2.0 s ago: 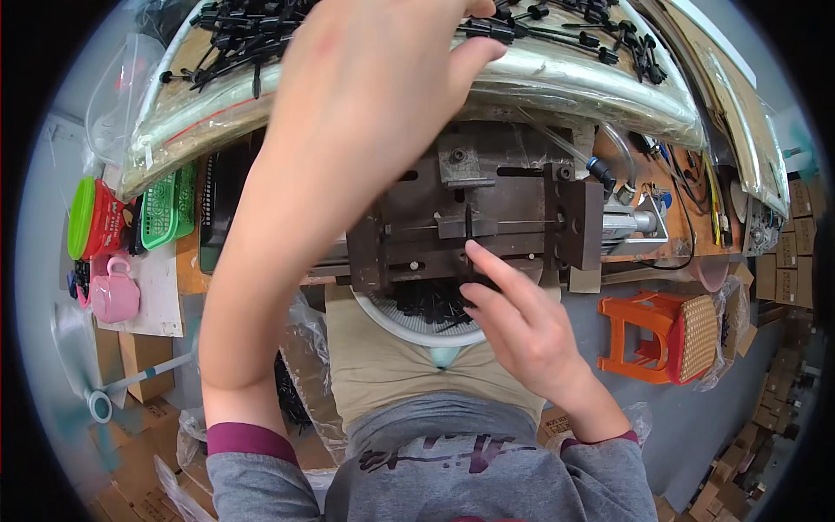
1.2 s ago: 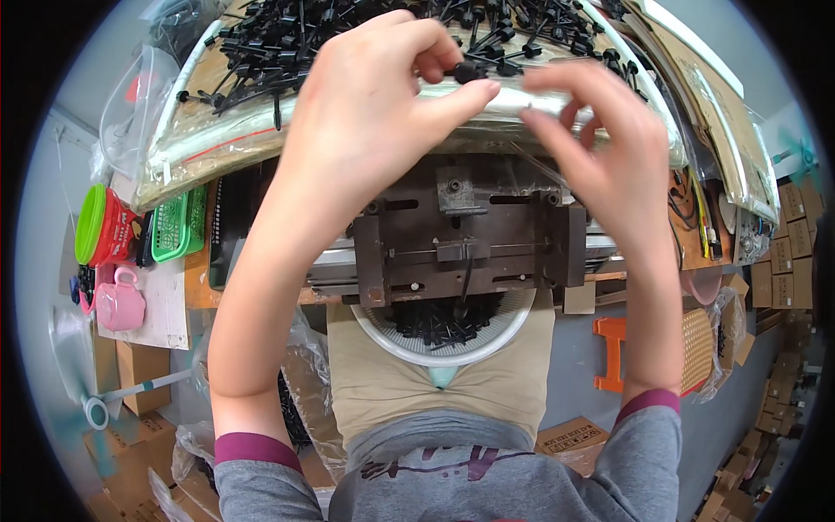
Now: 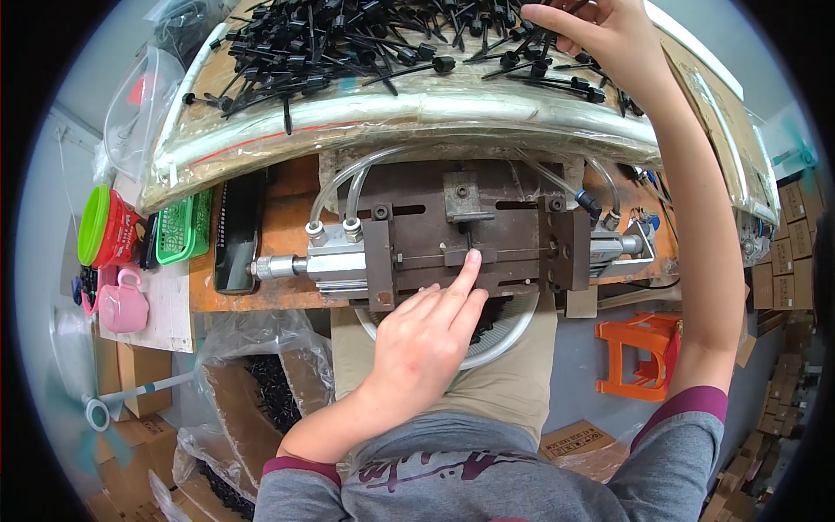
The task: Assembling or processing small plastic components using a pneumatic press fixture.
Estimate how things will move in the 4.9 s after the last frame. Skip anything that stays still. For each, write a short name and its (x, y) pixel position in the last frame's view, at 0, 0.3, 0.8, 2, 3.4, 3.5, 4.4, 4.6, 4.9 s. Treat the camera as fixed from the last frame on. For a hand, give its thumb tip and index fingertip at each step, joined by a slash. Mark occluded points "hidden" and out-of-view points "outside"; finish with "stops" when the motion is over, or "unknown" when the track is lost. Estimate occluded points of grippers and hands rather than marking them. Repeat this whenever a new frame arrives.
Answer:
bunch of black plastic stem parts: (561, 16) (619, 7) (620, 176) (541, 361) hidden hidden hidden hidden hidden
black plastic stem part: hidden hidden (521, 245) (472, 272) hidden hidden hidden hidden hidden
black plastic stem part: hidden hidden hidden (508, 292) (475, 242) (475, 242) hidden hidden hidden
black plastic stem part: hidden hidden hidden hidden (583, 334) (583, 336) (474, 241) stops
bunch of black plastic stem parts: hidden hidden hidden hidden hidden hidden (534, 61) (517, 68) (562, 35)
left hand: (466, 315)/(475, 296) (466, 320)/(473, 300) (495, 292)/(493, 207) (508, 366)/(509, 316) (468, 321)/(472, 301) (468, 321)/(472, 300) (475, 321)/(474, 303) (475, 319)/(473, 302) (481, 327)/(482, 298)
right hand: (534, 7)/outside outside (622, 183)/(579, 121) (509, 351)/(513, 322) (591, 299)/(552, 340) (598, 297)/(551, 342) (550, 54)/(533, 38) (534, 57)/(527, 50) (566, 59)/(564, 47)

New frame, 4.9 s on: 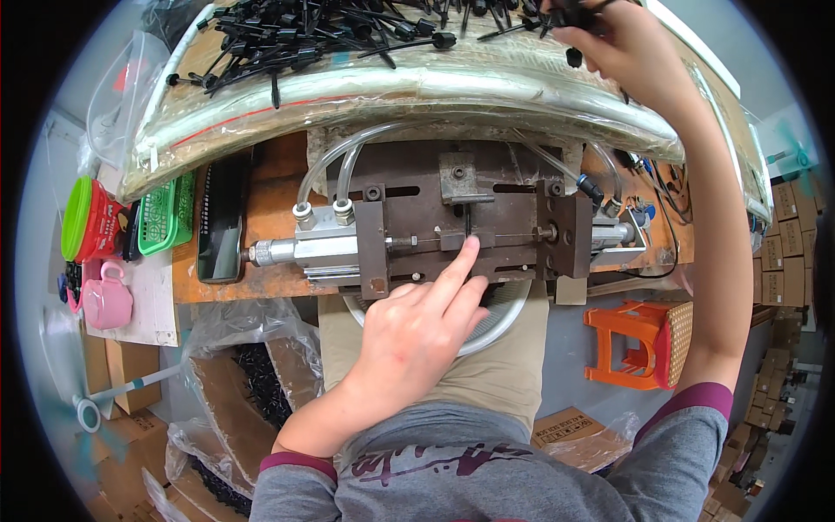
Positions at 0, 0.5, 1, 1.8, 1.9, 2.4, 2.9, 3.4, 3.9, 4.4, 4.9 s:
bunch of black plastic stem parts: (569, 17) (541, 295) (561, 298) (565, 295) (569, 295) (559, 305) (538, 302) (608, 308) (539, 379) (610, 315) (614, 329)
black plastic stem part: hidden (466, 256) (464, 247) (476, 243) (487, 257) (476, 336) hidden hidden hidden hidden hidden
black plastic stem part: hidden hidden hidden hidden hidden hidden (492, 358) (467, 228) (470, 258) hidden hidden
black plastic stem part: hidden hidden hidden hidden hidden hidden hidden hidden (526, 361) (446, 266) (495, 281)
left hand: (476, 316)/(478, 285) (481, 324)/(489, 286) (460, 331)/(470, 300) (459, 306)/(475, 276) (460, 321)/(475, 294) (443, 398)/(452, 371) (475, 391)/(481, 355) (461, 311)/(468, 289) (511, 381)/(522, 336) (461, 317)/(465, 294) (491, 301)/(490, 264)
right hand: (572, 41)/(570, 29) (503, 326)/(484, 287) (535, 317)/(522, 279) (541, 299)/(545, 289) (545, 298)/(549, 289) (537, 306)/(540, 299) (504, 311)/(506, 307) (567, 295)/(574, 265) (520, 306)/(519, 269) (593, 294)/(567, 283) (598, 302)/(566, 302)

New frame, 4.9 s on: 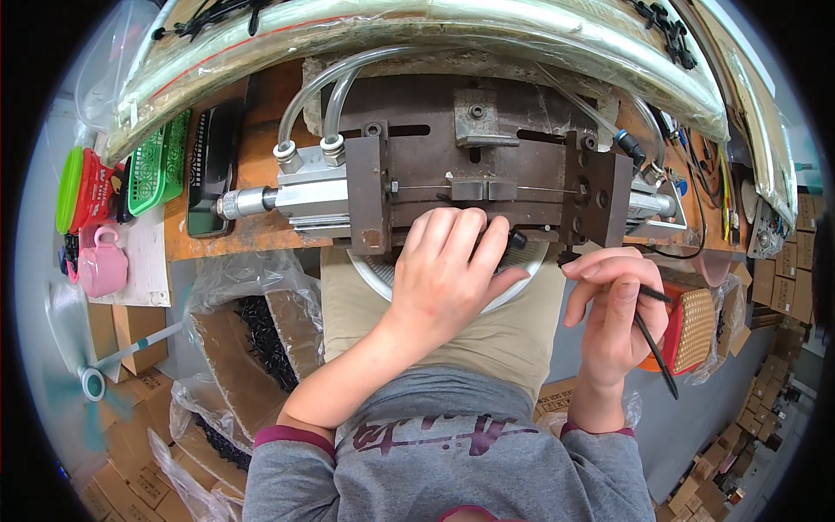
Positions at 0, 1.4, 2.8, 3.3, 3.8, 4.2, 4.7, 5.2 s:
bunch of black plastic stem parts: (645, 313) (648, 272) hidden hidden hidden hidden hidden hidden
black plastic stem part: (511, 240) (485, 190) hidden hidden hidden hidden hidden hidden
bunch of black plastic stem parts: hidden hidden (621, 14) outside (654, 73) (653, 183) (600, 237) (594, 245)
black plastic stem part: hidden hidden hidden hidden (547, 152) (483, 184) (487, 208) hidden
left hand: (506, 263)/(507, 220) (479, 287)/(487, 260) (482, 266)/(480, 244) (527, 273)/(531, 219) (521, 187)/(555, 119) (479, 280)/(485, 258) (502, 307)/(532, 276) (472, 270)/(482, 242)
right hand: (630, 279)/(592, 273) (653, 219)/(600, 251) (648, 30)/outside outside (664, 37)/(618, 39) (664, 163)/(634, 147) (575, 247)/(570, 230) (552, 259)/(553, 240)

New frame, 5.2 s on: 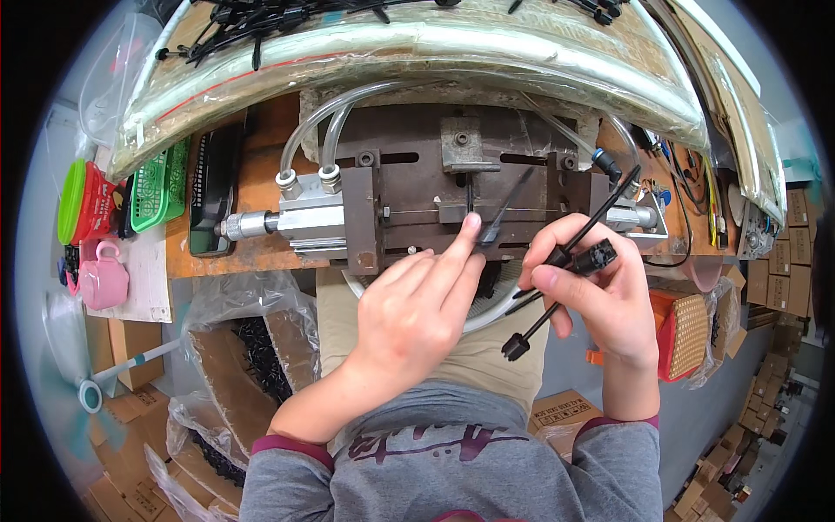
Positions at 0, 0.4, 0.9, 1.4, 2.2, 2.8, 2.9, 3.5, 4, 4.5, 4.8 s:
bunch of black plastic stem parts: (574, 258) (589, 267) (573, 246) (611, 250) (582, 288) (619, 314) (572, 321) (595, 275) hidden hidden hidden
black plastic stem part: hidden hidden hidden hidden (492, 242) (468, 200) (470, 222) hidden hidden hidden hidden
black plastic stem part: hidden hidden hidden hidden hidden hidden hidden (478, 238) (472, 196) hidden hidden
black plastic stem part: hidden hidden hidden hidden hidden hidden hidden hidden (625, 293) (474, 266) (471, 200)
left hand: (462, 287)/(470, 260) (461, 284)/(469, 261) (478, 340)/(489, 297) (459, 302)/(465, 276) (483, 318)/(497, 274) (468, 296)/(474, 266) (488, 318)/(495, 284) (477, 309)/(479, 270) (471, 290)/(478, 265) (464, 341)/(479, 311) (465, 290)/(471, 268)
right hand: (535, 273)/(536, 256) (560, 266)/(564, 248) (539, 242)/(530, 233) (614, 221)/(579, 239) (560, 240)/(549, 199) (590, 257)/(590, 229) (551, 270)/(555, 238) (555, 253)/(550, 228) (624, 303)/(569, 273) (499, 307)/(495, 284) (480, 268)/(489, 247)

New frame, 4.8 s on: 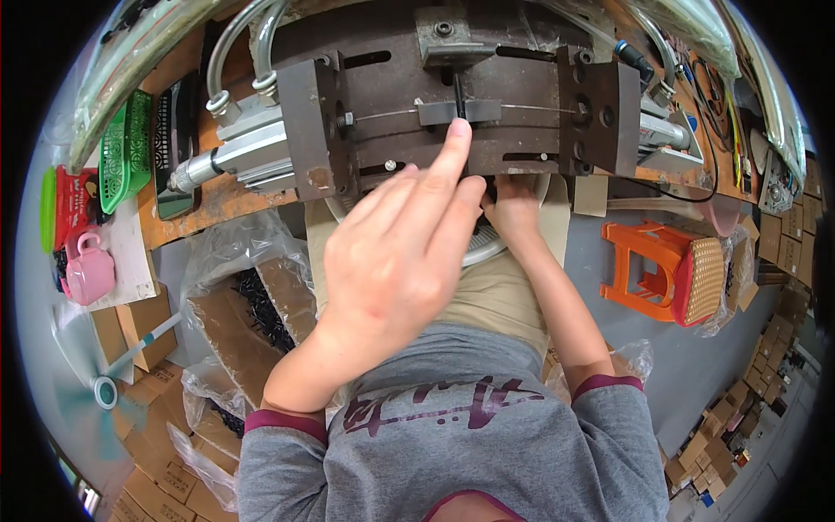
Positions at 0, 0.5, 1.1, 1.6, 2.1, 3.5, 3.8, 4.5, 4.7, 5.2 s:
black plastic stem part: hidden (500, 200) (500, 235) (460, 105) (456, 103) hidden hidden hidden hidden hidden
bunch of black plastic stem parts: hidden hidden hidden hidden hidden hidden hidden hidden outside (614, 172)
right hand: (484, 194)/(492, 170) (506, 234)/(502, 216) (486, 318)/(496, 278) (469, 208)/(470, 184) (469, 211)/(472, 182) unknown

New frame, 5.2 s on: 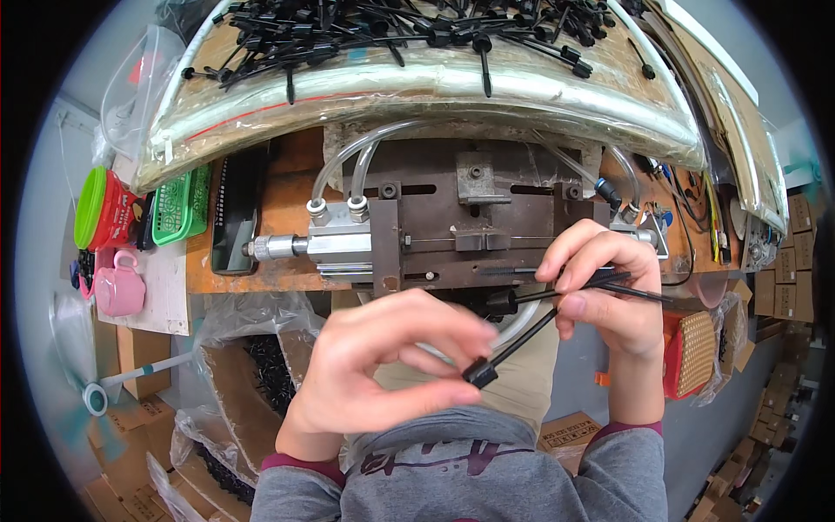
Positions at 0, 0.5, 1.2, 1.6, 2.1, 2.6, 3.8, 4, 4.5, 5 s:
bunch of black plastic stem parts: (581, 287) (620, 271) (591, 290) (553, 299) (590, 312) (536, 323) hidden hidden hidden hidden
black plastic stem part: (515, 345) (483, 227) (489, 275) hidden hidden hidden hidden hidden hidden hidden
black plastic stem part: hidden hidden hidden (519, 339) (482, 225) (482, 257) hidden hidden hidden hidden
black plastic stem part: hidden hidden hidden (471, 425) (502, 346) (502, 428) (468, 384) (418, 328) (472, 324) hidden
black plastic stem part: hidden hidden hidden hidden hidden hidden (503, 244) (486, 226) (483, 256) hidden
left hand: (476, 401)/(477, 339) (478, 314)/(484, 290) (484, 330)/(481, 294) (504, 390)/(514, 359) (482, 310)/(484, 287) (516, 386)/(532, 346) (481, 357)/(477, 317) (464, 368)/(462, 324) (469, 347)/(485, 364) (119, 229)/(156, 215)
right hand: (564, 296)/(565, 279) (595, 266)/(591, 265) (550, 284)/(564, 303) (511, 302)/(518, 315) (541, 330)/(571, 324) (488, 360)/(517, 338) (513, 322)/(515, 300) (497, 313)/(496, 294) (476, 308)/(472, 292) (683, 212)/(656, 204)

